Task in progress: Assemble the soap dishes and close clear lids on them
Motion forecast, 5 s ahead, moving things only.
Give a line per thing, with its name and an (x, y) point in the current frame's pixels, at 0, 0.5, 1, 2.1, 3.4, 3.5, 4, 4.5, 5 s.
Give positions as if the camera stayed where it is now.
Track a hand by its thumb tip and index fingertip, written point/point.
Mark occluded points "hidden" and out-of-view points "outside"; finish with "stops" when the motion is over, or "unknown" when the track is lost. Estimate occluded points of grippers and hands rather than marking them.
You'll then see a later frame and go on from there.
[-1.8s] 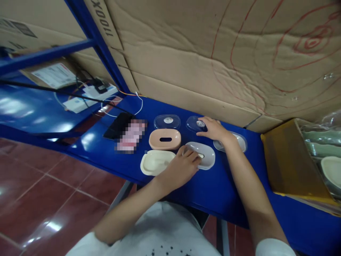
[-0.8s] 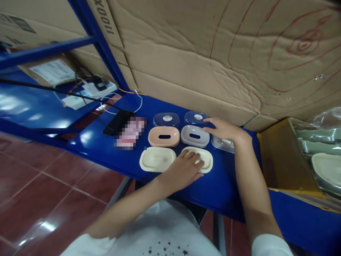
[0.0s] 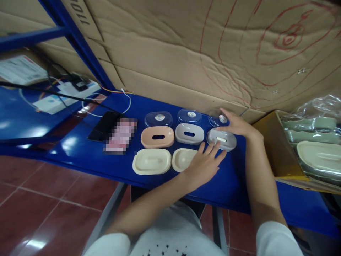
peach slotted soap dish insert: (158, 137) (158, 137) (158, 137) (158, 137) (151, 150) (151, 151) (153, 150) (150, 147) (150, 145)
gray slotted soap dish insert: (222, 140) (223, 157) (225, 145) (219, 142) stops
cream soap dish base: (186, 160) (186, 160) (186, 160) (189, 162) (182, 166) stops
clear lid with sticker: (159, 119) (159, 119) (159, 119) (159, 119) (159, 119) (159, 119) (156, 120) (154, 132) (153, 143)
clear lid with sticker: (220, 119) (216, 126) stops
left hand: (219, 166)/(225, 152) (222, 165)/(224, 164) (225, 154)/(226, 154) (194, 182)/(197, 174) (145, 162)/(135, 143) (145, 163)/(138, 144) (147, 163)/(141, 145) (146, 158)/(136, 140) (146, 155)/(135, 139)
right hand: (216, 130)/(218, 110) (214, 133)/(211, 118) (217, 127)/(215, 117) (210, 131)/(205, 122) (158, 163)/(148, 142) (159, 164)/(148, 143) (160, 130)/(152, 113) (153, 145)/(151, 123) (156, 156)/(151, 137)

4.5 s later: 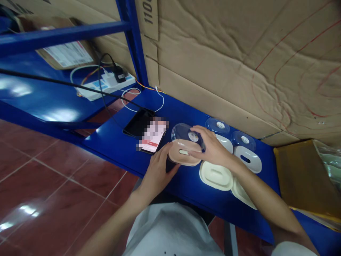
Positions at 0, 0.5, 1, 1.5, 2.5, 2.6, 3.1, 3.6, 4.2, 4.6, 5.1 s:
peach slotted soap dish insert: (184, 153) (184, 151) (183, 146) (181, 137) (184, 127) stops
gray slotted soap dish insert: (224, 144) (224, 144) (224, 144) (224, 144) (219, 142) (218, 146) (207, 157) (206, 158) (207, 159) (208, 158) (208, 161)
cream soap dish base: (216, 176) (216, 176) (216, 176) (216, 176) (208, 168) (206, 164) (207, 169) hidden hidden hidden hidden
clear lid with sticker: (188, 137) (185, 148) (184, 143) (182, 135) (185, 124) stops
clear lid with sticker: (218, 127) (218, 127) (218, 127) (218, 127) (218, 127) (218, 127) (218, 127) (218, 127) (217, 129) (218, 136) (208, 159)
left hand: (178, 162)/(173, 144) (177, 160)/(173, 143) (176, 159)/(174, 143) (176, 160)/(176, 144) (200, 176)/(205, 157) (196, 171)/(199, 150) (196, 166)/(200, 147) (196, 166)/(201, 149) (198, 167)/(201, 153) (199, 167)/(200, 146) (200, 168)/(199, 146)
right hand: (188, 151)/(189, 129) (187, 162)/(185, 142) (184, 157)/(185, 137) (183, 150)/(184, 129) (219, 153)/(220, 135) (219, 158)/(222, 139) (208, 169)/(211, 146) (206, 170)/(210, 146) (217, 141)/(218, 126) (219, 146)/(220, 129) (216, 174)/(211, 153)

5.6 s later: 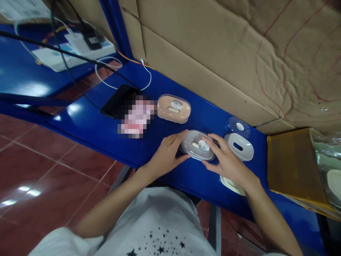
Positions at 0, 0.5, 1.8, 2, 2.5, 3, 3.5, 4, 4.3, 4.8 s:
gray slotted soap dish insert: (198, 146) (198, 145) (205, 123) stops
gray slotted soap dish insert: (239, 147) (239, 147) (239, 147) (238, 145) (224, 153) (211, 156) (208, 155) (210, 156) stops
cream soap dish base: hidden hidden (214, 171) (205, 163) (208, 159) hidden hidden hidden hidden hidden
clear lid with sticker: (199, 144) (199, 143) (206, 120) stops
left hand: (190, 154)/(190, 131) (190, 153)/(190, 130) (205, 183)/(213, 170) (195, 172)/(208, 157) (199, 167)/(211, 142) (199, 167)/(210, 144) (196, 164)/(208, 148) (200, 168)/(207, 148) (198, 166)/(204, 151) (199, 167)/(207, 148)
right hand: (205, 159)/(202, 137) (205, 158)/(203, 136) (238, 169)/(244, 151) (235, 157)/(242, 138) (221, 167)/(232, 144) (208, 170)/(216, 147) (207, 169)/(205, 154) (226, 159)/(225, 141) (231, 145)/(239, 133) (230, 147)/(238, 133)

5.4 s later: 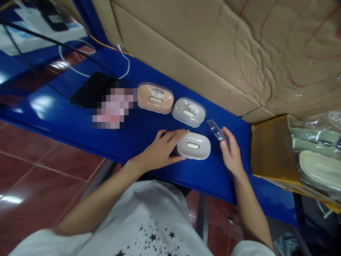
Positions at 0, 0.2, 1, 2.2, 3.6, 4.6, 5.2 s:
peach slotted soap dish insert: (156, 100) (156, 100) (156, 100) (156, 100) (161, 123) (160, 127) (160, 127)
gray slotted soap dish insert: (189, 113) (189, 113) (189, 113) (189, 113) (195, 120) (196, 139) (196, 139)
gray slotted soap dish insert: (193, 146) (192, 146) (192, 147) (191, 145) (236, 148) stops
clear lid with sticker: (156, 96) (156, 96) (156, 96) (156, 96) (162, 120) (175, 98) (173, 96)
clear lid with sticker: (190, 110) (190, 110) (190, 110) (190, 110) (197, 117) (206, 112) (202, 112)
clear lid with sticker: (217, 132) (198, 139) (194, 145) (192, 143) (234, 145) stops
left hand: (184, 157)/(190, 132) (185, 159)/(188, 128) (186, 159)/(191, 136) (186, 157)/(191, 134) (160, 133)/(170, 122) (177, 110)/(184, 93) (169, 117)/(177, 104)
right hand: (221, 142)/(223, 128) (207, 151)/(209, 136) (198, 162)/(198, 145) (196, 159)/(192, 144) (195, 134)/(194, 119) (202, 121)/(204, 104) (220, 143)/(223, 121)

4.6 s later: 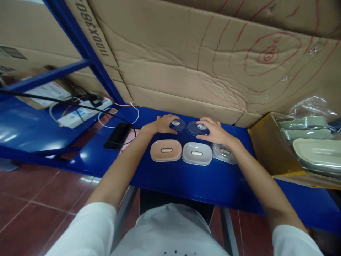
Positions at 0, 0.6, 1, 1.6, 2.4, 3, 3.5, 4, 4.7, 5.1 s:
peach slotted soap dish insert: (166, 150) (166, 150) (167, 150) (167, 152) (169, 134) (167, 135) (166, 138) stops
gray slotted soap dish insert: (197, 153) (197, 153) (197, 153) (197, 153) (196, 161) (195, 147) (194, 146) (193, 138) (189, 143) (189, 143)
cream soap dish base: hidden hidden hidden hidden hidden (185, 155) (194, 167) stops
clear lid with sticker: (224, 151) (224, 151) (228, 148) (224, 133) stops
left hand: (176, 133)/(180, 120) (170, 141)/(174, 129) (168, 160)/(170, 141) (166, 161)/(171, 146) (169, 145)/(171, 133) (168, 146)/(170, 134) (167, 148)/(169, 136) (168, 148)/(171, 137) (164, 166)/(169, 165) (167, 172)/(174, 170)
right hand: (197, 137)/(196, 124) (217, 152)/(215, 132) (229, 157)/(227, 138) (223, 137)/(222, 129) (202, 171)/(194, 159) (200, 158)/(194, 150) (197, 156)/(193, 143) (199, 149)/(195, 137) (224, 163)/(223, 149) (232, 172)/(226, 158)

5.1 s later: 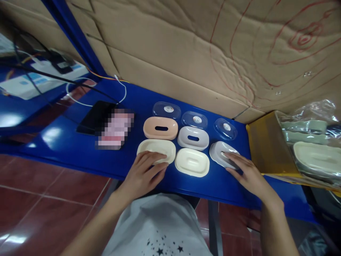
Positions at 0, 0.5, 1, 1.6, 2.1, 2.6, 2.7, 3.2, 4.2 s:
peach slotted soap dish insert: (161, 128) (161, 128) (161, 128) (161, 128) (161, 128) (161, 128) (161, 128) (160, 127) (156, 144)
gray slotted soap dish insert: (225, 156) (224, 160) (225, 164) (232, 150) (225, 142) (222, 145) stops
cream soap dish base: (157, 151) (157, 151) (157, 151) (157, 151) (157, 151) (157, 151) (158, 152) (157, 151) (143, 155)
left hand: (160, 166)/(169, 165) (156, 163)/(162, 161) (159, 165)/(161, 151) (158, 162)/(162, 152) (158, 163)/(162, 152) (160, 164)/(162, 149) (161, 164)/(162, 149) (155, 162)/(152, 144) (150, 157)/(136, 133)
right hand: (228, 167)/(223, 153) (225, 173)/(222, 162) (228, 174)/(227, 156) (233, 161)/(232, 147) (223, 153)/(224, 139) (211, 159)/(207, 147) (206, 160)/(200, 149) (165, 140)/(155, 121) (160, 156)/(150, 135)

